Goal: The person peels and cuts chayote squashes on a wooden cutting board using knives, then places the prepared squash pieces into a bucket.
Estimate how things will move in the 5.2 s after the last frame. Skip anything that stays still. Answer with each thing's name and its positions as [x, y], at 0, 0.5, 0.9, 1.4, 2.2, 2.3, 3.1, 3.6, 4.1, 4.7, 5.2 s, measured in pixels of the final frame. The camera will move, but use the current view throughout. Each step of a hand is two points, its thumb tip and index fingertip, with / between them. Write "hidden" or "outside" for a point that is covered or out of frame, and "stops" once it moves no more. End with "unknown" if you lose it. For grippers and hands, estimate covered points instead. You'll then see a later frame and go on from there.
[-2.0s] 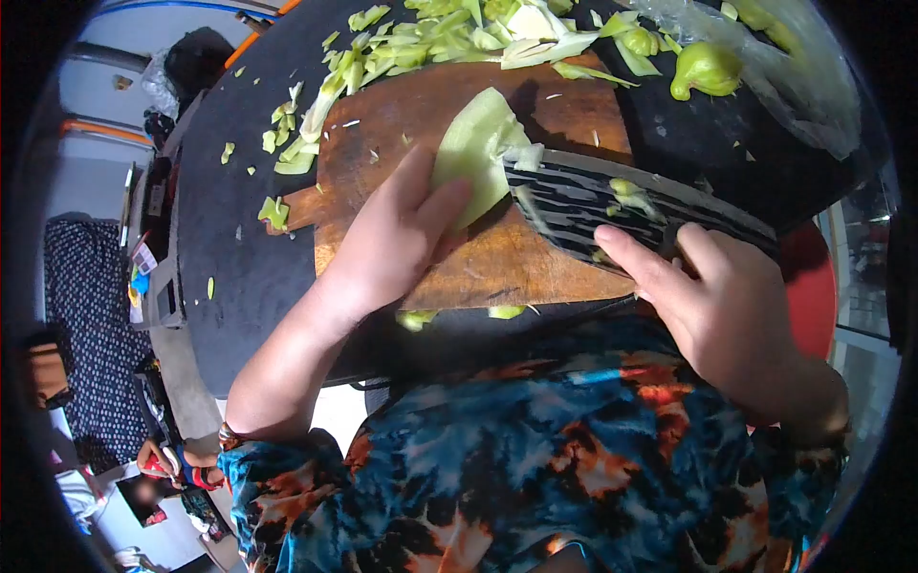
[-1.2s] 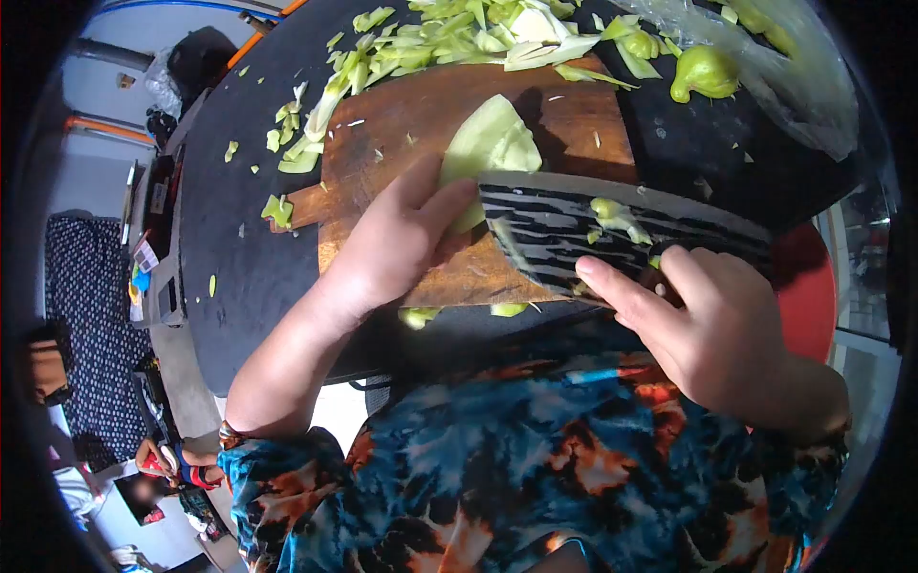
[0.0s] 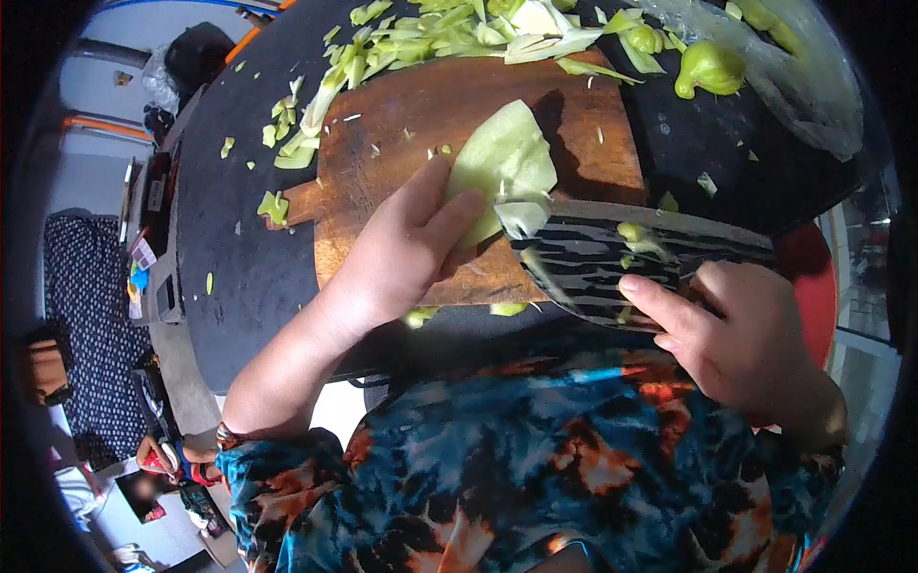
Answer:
striped cleaver with wooden handle: [638, 261] [697, 116] [625, 273] [631, 214] [637, 201] [640, 211] [623, 260] [702, 147] [696, 153] [632, 65] [270, 120]
peeled chayote wedge: [501, 165] [507, 180] [497, 166] [490, 152] [496, 149] [498, 153] [493, 164] [528, 147] [491, 169] stops
left hand: [481, 198]/[482, 177] [482, 213]/[476, 183] [476, 203]/[479, 185] [474, 191]/[476, 179] [478, 187]/[471, 208] [480, 188]/[472, 210] [457, 182]/[457, 180] [533, 196]/[511, 162] [439, 108]/[445, 93] [607, 199]/[475, 2] [180, 114]/[194, 108]
right hand: [663, 343]/[634, 291] [723, 192]/[711, 135] [646, 356]/[617, 303] [665, 285]/[632, 226] [662, 274]/[628, 222] [665, 281]/[631, 234] [667, 331]/[638, 264] [766, 258]/[753, 194] [757, 267]/[743, 197] unknown

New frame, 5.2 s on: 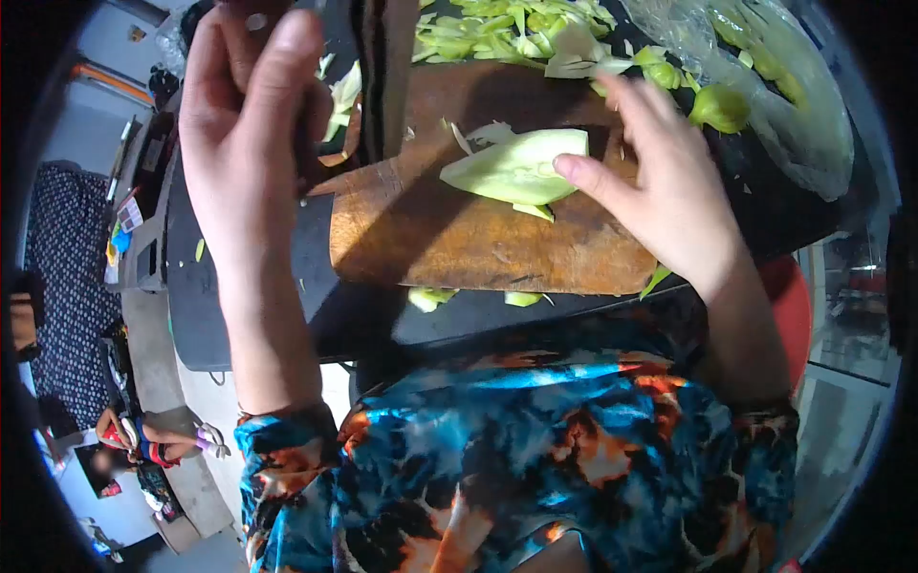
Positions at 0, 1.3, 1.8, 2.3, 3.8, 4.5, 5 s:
striped cleaver with wooden handle: [366, 64] [511, 95] [518, 95] [526, 115] [526, 126] [594, 160] [422, 84]
peeled chayote wedge: [519, 166] [643, 112] [651, 133] [659, 153] [649, 172] [686, 178] [590, 94]
left hand: [279, 26]/[283, 31] [450, 96]/[461, 99] [450, 124]/[438, 96] [456, 159]/[454, 119] [455, 149]/[463, 147] [527, 195]/[521, 182] [357, 29]/[364, 59]
right hand: [575, 157]/[604, 77] [720, 39]/[636, 14] [782, 91]/[642, 30] [801, 99]/[612, 53] [778, 101]/[616, 101] [740, 132]/[625, 85] [598, 94]/[569, 43]

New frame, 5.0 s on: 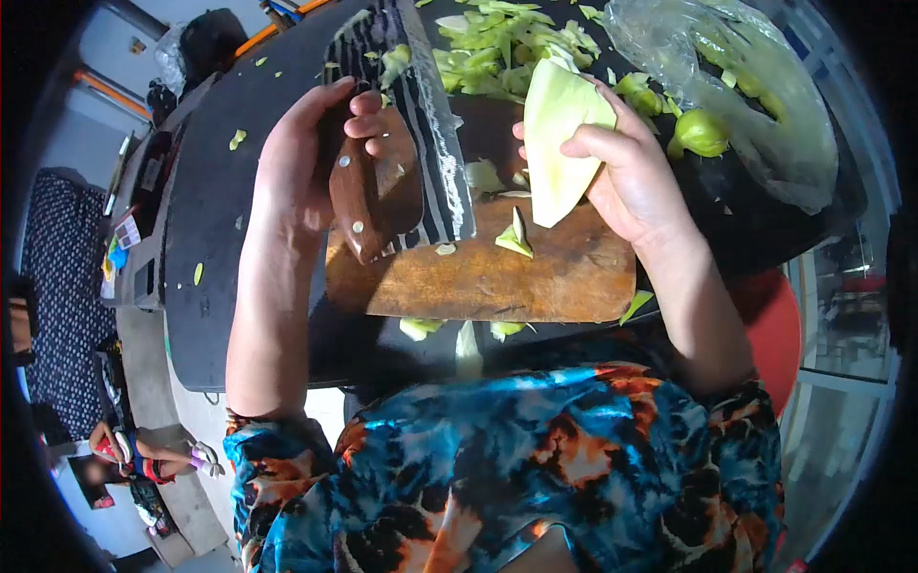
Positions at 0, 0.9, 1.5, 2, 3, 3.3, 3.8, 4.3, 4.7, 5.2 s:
striped cleaver with wooden handle: [404, 136] [424, 138] stops
peeled chayote wedge: [562, 136] [554, 155] [589, 183] [588, 213] [589, 203] [590, 211] [705, 197] [794, 310] [816, 328] [816, 324]
left hand: [346, 77]/[353, 108] [510, 152]/[525, 107] [568, 173]/[569, 122] [545, 203]/[557, 169] [533, 208]/[544, 190] [542, 187]/[543, 171] [403, 102]/[403, 24] [462, 389]/[499, 376] [451, 376]/[486, 364] [379, 249]/[395, 244]
right hand: [570, 136]/[545, 84] [573, 76]/[529, 82] [623, 66]/[545, 87] [585, 88]/[521, 141] [575, 95]/[517, 137] [575, 96]/[519, 149] [715, 178]/[686, 139] [827, 267]/[790, 266] [823, 319]/[823, 288] [827, 299]/[822, 282]

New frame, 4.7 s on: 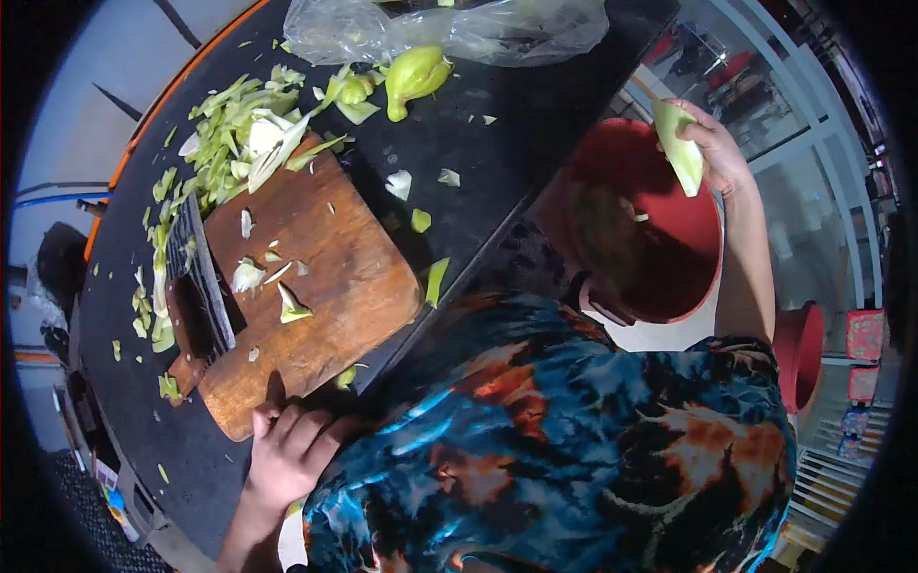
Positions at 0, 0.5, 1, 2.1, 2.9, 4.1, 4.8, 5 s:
striped cleaver with wooden handle: [194, 279] [194, 279] [194, 279] [207, 273] [378, 297] [250, 177] stops
peeled chayote wedge: [678, 145] [674, 141] [699, 164] hidden hidden hidden hidden hidden
left hand: [332, 443]/[347, 418] [200, 394]/[200, 386] [173, 271]/[172, 263] [175, 313]/[164, 296] [204, 265]/[198, 227] [160, 287]/[168, 287] stops
right hand: [679, 131]/[659, 104] [666, 111]/[653, 100] [697, 117]/[682, 126] [167, 315]/[199, 311] [387, 353]/[375, 297] outside outside outside

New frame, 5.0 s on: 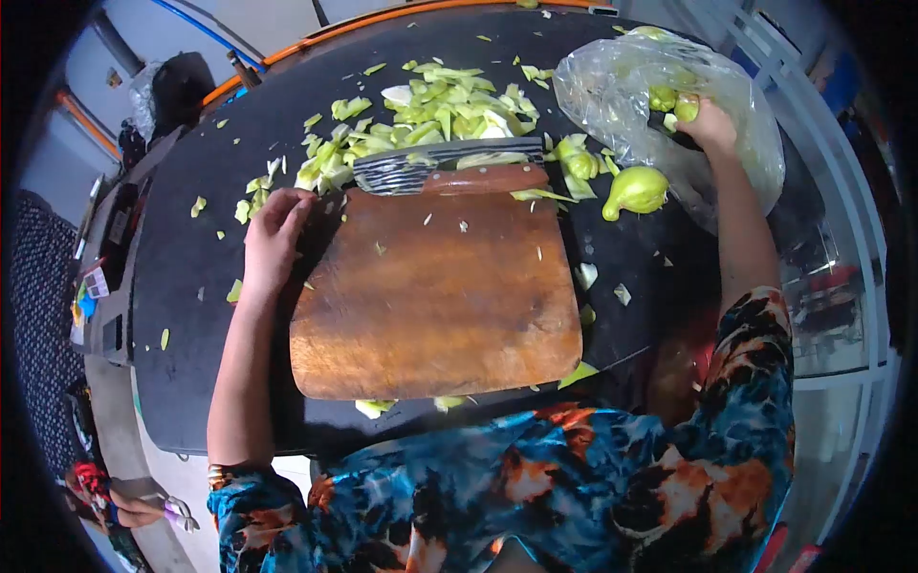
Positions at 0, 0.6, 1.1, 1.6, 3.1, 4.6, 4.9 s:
striped cleaver with wooden handle: [442, 166] [442, 166] [442, 166] [431, 163] [439, 145] [330, 165] [423, 133]
large whole green chayote: [687, 109] [658, 156] [306, 222] [309, 237] [429, 125] [465, 114] [468, 156]
left hand: [303, 202]/[308, 200] [341, 206]/[337, 183] [336, 284]/[291, 204] [341, 281]/[300, 214] [360, 255]/[337, 186] [317, 189]/[300, 177] [349, 249]/[322, 200]
right hand: [678, 123]/[698, 99] [717, 188]/[676, 164] [454, 226]/[436, 172] [451, 217]/[452, 161] [418, 197]/[443, 121] [497, 101]/[469, 95] [499, 115]/[454, 116]

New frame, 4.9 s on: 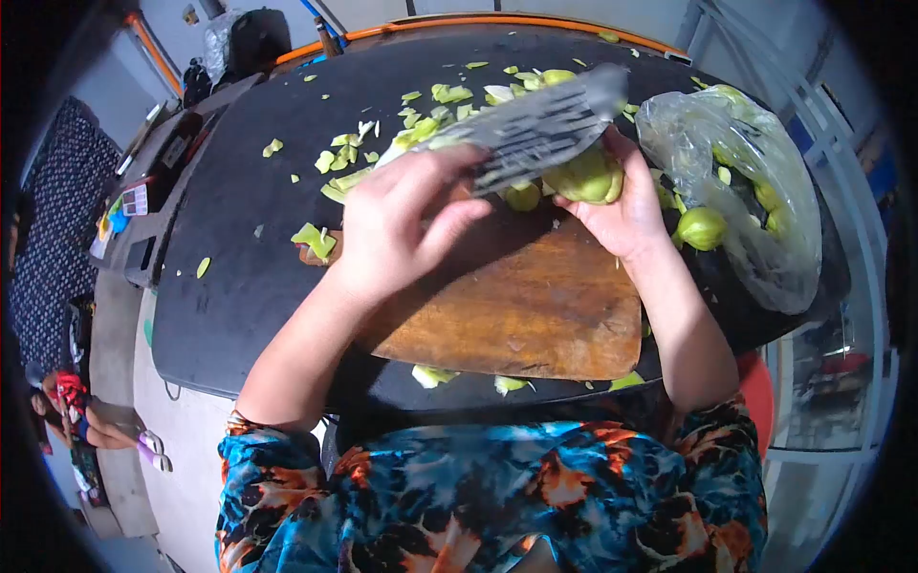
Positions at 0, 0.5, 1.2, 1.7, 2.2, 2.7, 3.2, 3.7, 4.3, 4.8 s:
striped cleaver with wooden handle: [531, 132] [532, 150] [426, 92] [434, 97] [406, 93] [448, 109] [460, 97] [523, 135] [427, 83] [515, 127]
large whole green chayote: [582, 160] [590, 122] [580, 143] [523, 132] [488, 112] [562, 123] [534, 159] [560, 179] [512, 176] [573, 162]
left hand: [484, 205]/[472, 153] [484, 209]/[490, 173] [371, 134]/[399, 124] [371, 137]/[398, 127] [353, 125]/[376, 118] [417, 152]/[416, 126] [460, 159]/[473, 116] [483, 208]/[505, 154] [413, 137]/[417, 100] [470, 198]/[488, 147]
right hand: [618, 132]/[576, 123] [632, 123]/[591, 112] [597, 141]/[589, 114] [554, 148]/[591, 125] [480, 145]/[498, 88] [572, 136]/[550, 129] [533, 221]/[523, 204] [561, 183]/[537, 171] [521, 250]/[497, 213] [569, 166]/[546, 158]

